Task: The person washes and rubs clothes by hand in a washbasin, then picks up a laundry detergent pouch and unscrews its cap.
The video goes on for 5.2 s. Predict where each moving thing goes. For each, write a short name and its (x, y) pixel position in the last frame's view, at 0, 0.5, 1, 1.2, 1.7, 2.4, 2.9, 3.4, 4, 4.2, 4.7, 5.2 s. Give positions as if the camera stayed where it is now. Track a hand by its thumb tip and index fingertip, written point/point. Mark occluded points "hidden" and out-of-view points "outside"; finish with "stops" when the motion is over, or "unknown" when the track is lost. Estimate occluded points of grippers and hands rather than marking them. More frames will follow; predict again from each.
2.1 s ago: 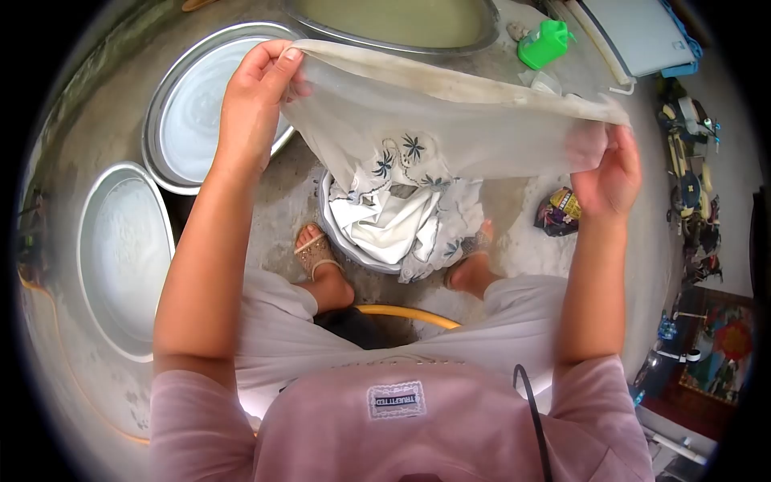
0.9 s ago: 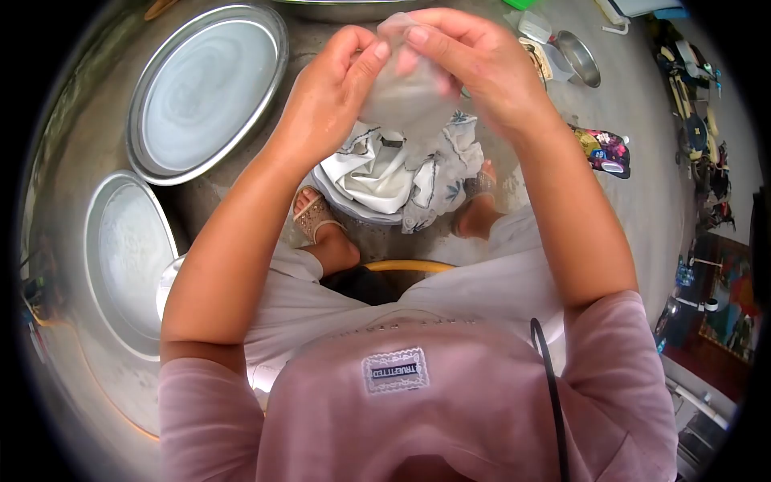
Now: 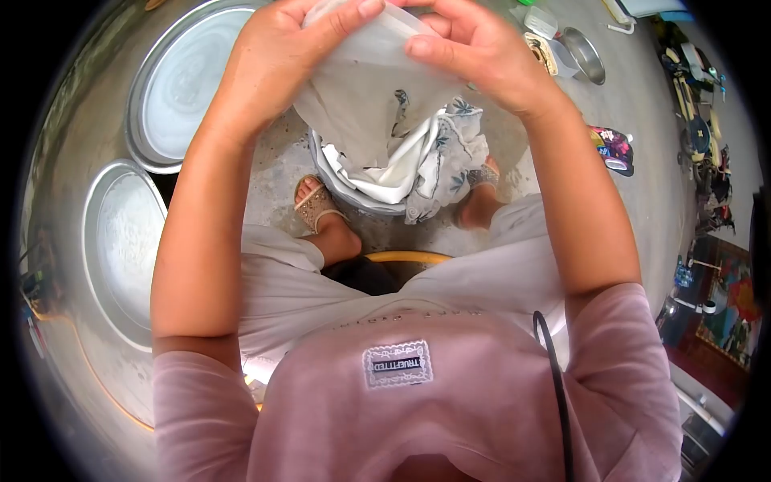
white sheer garment with dark leaf embroidery: (388, 108) (374, 91) (363, 107) (344, 107) (372, 36) (406, 99) (359, 87) (350, 77) (388, 92) (388, 94) (376, 64) (388, 99)
left hand: (384, 13)/(364, 21) outside outside outside outside (419, 16)/(401, 20) unknown
right hand: (405, 17)/(373, 16) outside (374, 41)/(360, 25) (380, 111)/(381, 92) outside (421, 7)/outside (485, 40)/(476, 33) outside (486, 28)/(484, 7) (487, 20)/(484, 2) outside (515, 64)/outside

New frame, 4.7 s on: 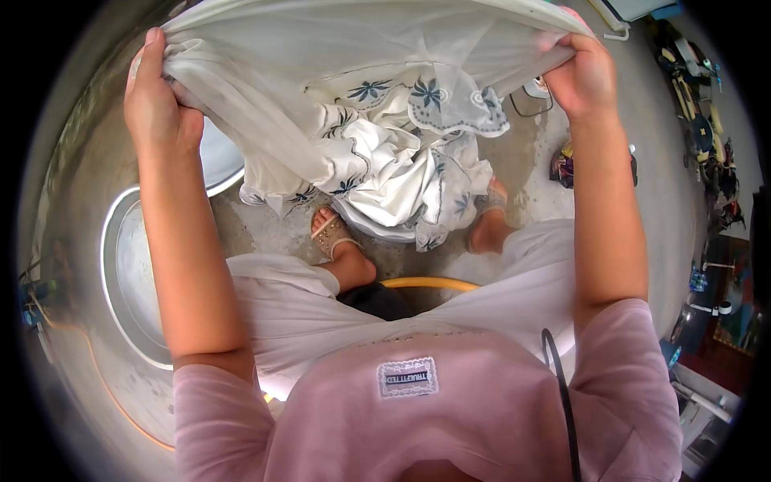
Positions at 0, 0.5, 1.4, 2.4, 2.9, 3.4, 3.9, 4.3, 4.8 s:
white sheer garment with dark leaf embroidery: (373, 108) (381, 146) (377, 115) (374, 126) (360, 127) (386, 135) (390, 157) (338, 133) (399, 135)
left hand: (155, 32)/(169, 26) (346, 37)/(358, 22) (246, 16)/(252, 9) (212, 23)/(220, 14) (219, 18)/(231, 20) (304, 29)/(315, 41) (375, 78)/(366, 81) (157, 36)/(176, 28) (366, 99)/(359, 77)
right hand: (548, 20)/(528, 10) (487, 103)/(406, 41) outside outside (467, 65)/(463, 57) (414, 51)/(401, 54) (393, 66)/(395, 47) (451, 97)/(439, 82) (584, 10)/outside

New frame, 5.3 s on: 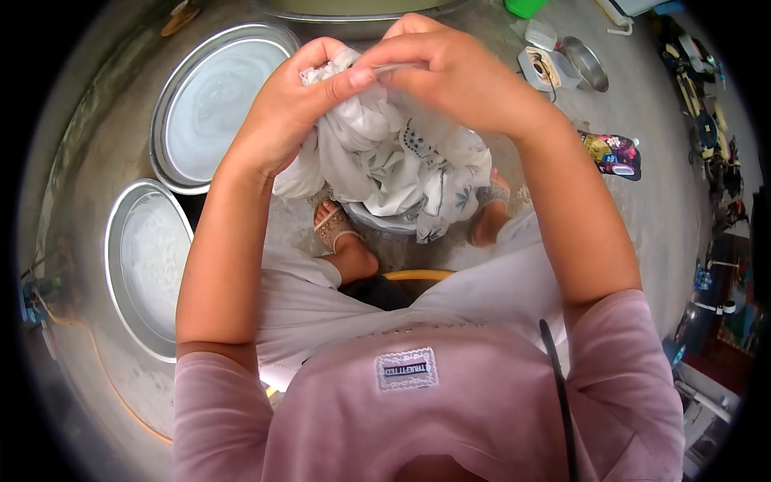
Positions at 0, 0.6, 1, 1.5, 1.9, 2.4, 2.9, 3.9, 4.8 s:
white sheer garment with dark leaf embroidery: (385, 145) (347, 124) (379, 133) (365, 121) (396, 140) (353, 121) (395, 137) (390, 142) (378, 107)
left hand: (367, 70)/(359, 72) (201, 31)/(208, 26) (365, 43)/(363, 34) (275, 22)/(285, 18) (408, 50)/(402, 48) (205, 19)/(221, 12) (411, 59)/(400, 44) (401, 65)/(387, 42) (275, 22)/(292, 23)
right hand: (389, 69)/(359, 59) (447, 74)/(436, 67) (380, 29)/(361, 25) (487, 75)/(482, 74) (395, 40)/(381, 23) (479, 97)/(478, 94) (394, 48)/(377, 41) (382, 69)/(372, 53) (523, 4)/outside

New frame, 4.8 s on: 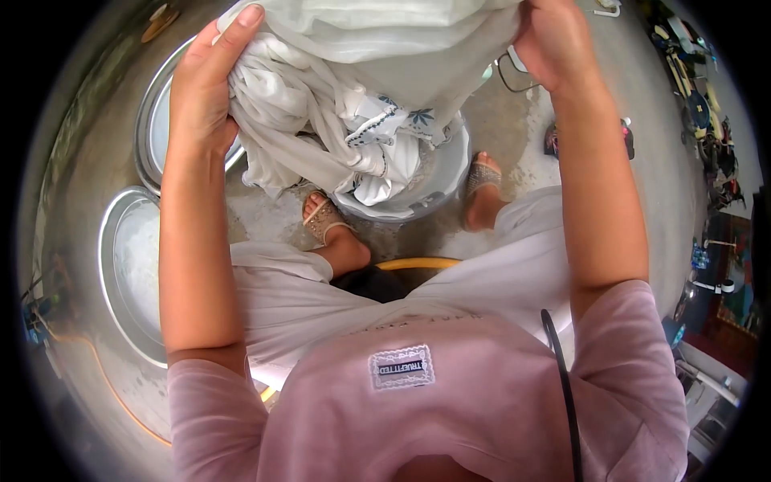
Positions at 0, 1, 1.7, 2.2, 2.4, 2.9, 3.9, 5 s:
white sheer garment with dark leaf embroidery: (355, 90) (296, 121) (313, 97) (299, 131) (322, 139) (349, 143) (339, 190) (450, 153)
left hand: (244, 12)/(263, 13) (192, 29)/(213, 11) (173, 49)/(186, 34) (185, 45)/(203, 24) (247, 69)/(258, 67) (307, 127)/(304, 110) (412, 44)/(403, 46) (436, 166)/(428, 157)
right hand: outside (464, 82)/(455, 82) (473, 55)/(464, 55) (425, 167)/(402, 154) (431, 184)/(416, 186) (426, 127)/(430, 133) (343, 152)/(392, 29) (530, 122)/(530, 92)

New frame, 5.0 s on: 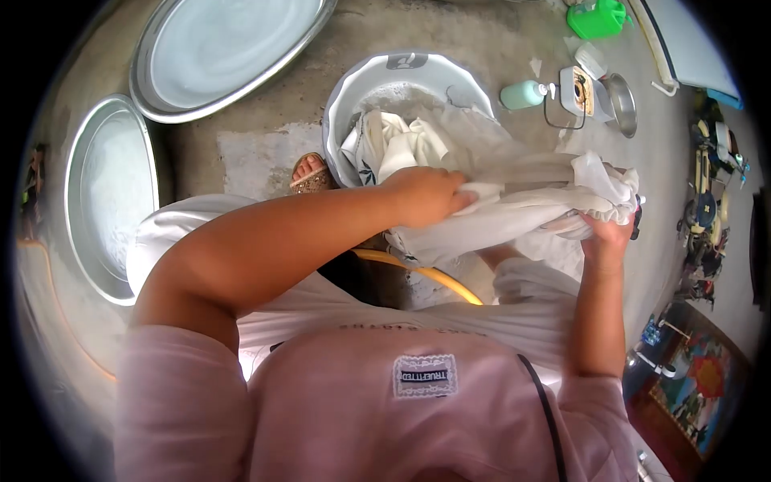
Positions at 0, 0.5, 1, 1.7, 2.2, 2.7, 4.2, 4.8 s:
white sheer garment with dark leaf embroidery: (488, 187) (496, 214) (479, 182) (508, 183) (514, 186) (535, 186) (500, 210) (536, 172)
left hand: (465, 190)/(456, 174) (439, 134)/(437, 126) (419, 16)/(421, 25) (416, 22)/(429, 14) (535, 119)/(521, 92) (407, 149)/(403, 136) (576, 105)/(567, 99) (440, 109)/(426, 87)
right hand: (589, 204)/(598, 168) (613, 294)/(601, 260) (581, 223)/(590, 178) (658, 210)/(656, 151) (652, 184)/(642, 137) (693, 236)/(689, 180) (572, 197)/(576, 89) (675, 189)/(663, 139)

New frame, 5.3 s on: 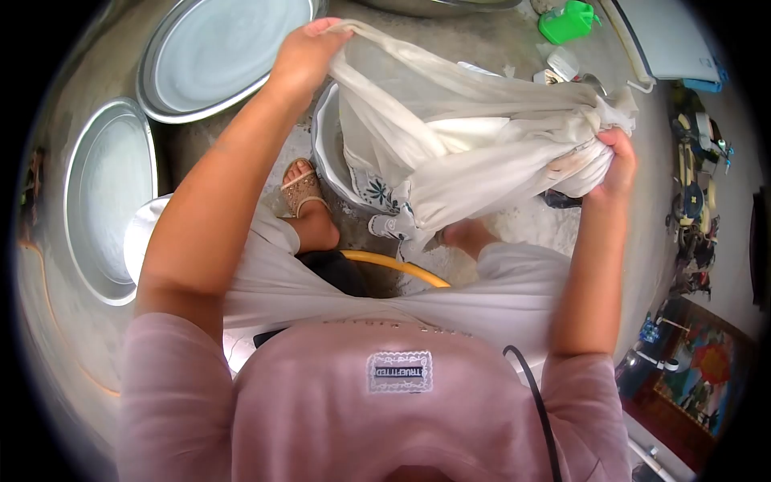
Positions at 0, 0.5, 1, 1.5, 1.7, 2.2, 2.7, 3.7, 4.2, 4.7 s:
white sheer garment with dark leaf embroidery: (470, 145) (444, 149) (450, 146) (447, 151) (419, 176) (462, 105) (368, 116) (321, 126) (337, 123) (341, 119)
left hand: (354, 28)/(356, 26) (475, 6)/(498, 36) (438, 56)/(448, 41) (441, 98)/(449, 85) (486, 91)/(499, 75) (439, 146)/outside unknown
right hand: (606, 126)/(592, 94) (495, 126)/(499, 60) (540, 67)/(523, 72) (532, 71)/(518, 70) (476, 99)/(480, 72) outside unknown

